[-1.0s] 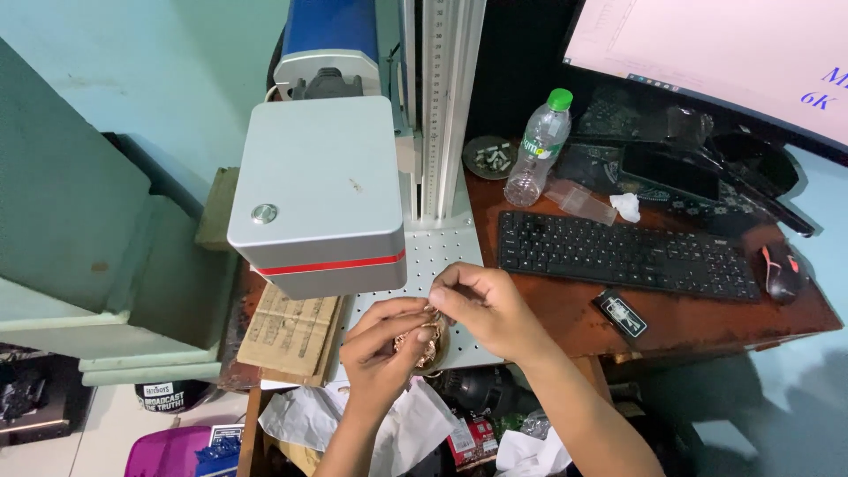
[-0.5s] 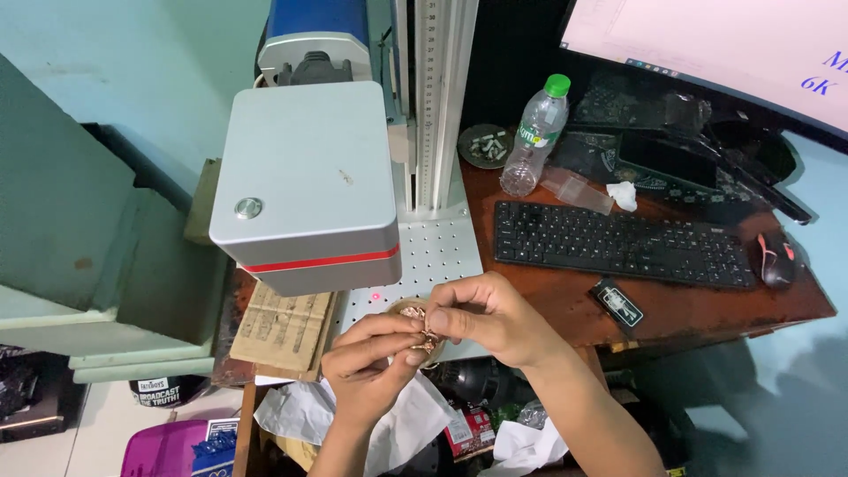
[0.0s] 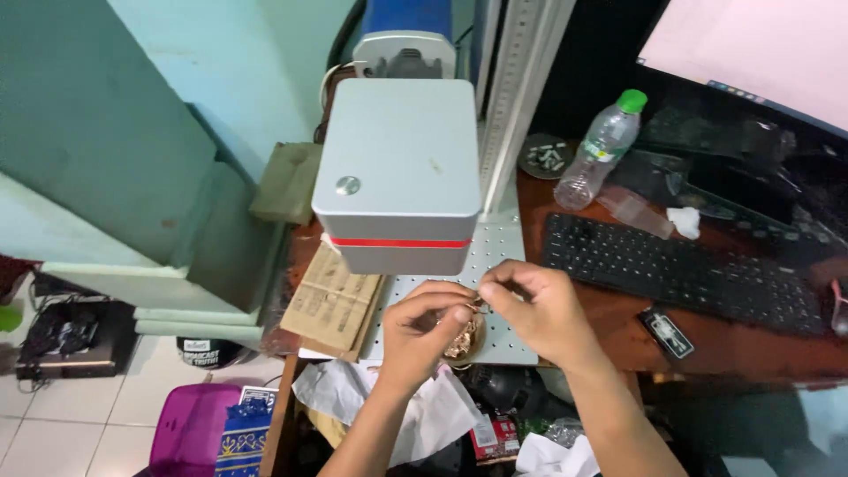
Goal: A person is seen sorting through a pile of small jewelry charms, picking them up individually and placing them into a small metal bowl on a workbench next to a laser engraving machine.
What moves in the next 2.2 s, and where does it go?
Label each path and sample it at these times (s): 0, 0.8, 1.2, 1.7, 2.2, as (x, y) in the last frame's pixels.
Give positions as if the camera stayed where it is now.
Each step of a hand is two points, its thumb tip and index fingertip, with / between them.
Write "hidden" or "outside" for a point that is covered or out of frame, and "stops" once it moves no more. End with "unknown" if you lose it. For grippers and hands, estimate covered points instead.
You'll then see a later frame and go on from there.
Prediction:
small rose-gold jewelry charm: (476, 303) (445, 291) (458, 290) (465, 302) (461, 310)
left hand: (474, 310)/(473, 303) (444, 278)/(445, 284) (454, 291)/(455, 294) (464, 304)/(459, 310) (453, 300)/(457, 316)
right hand: (482, 285)/(482, 291) (461, 319)/(457, 302) (461, 306)/(461, 286) (469, 307)/(472, 301) (472, 309)/(470, 307)

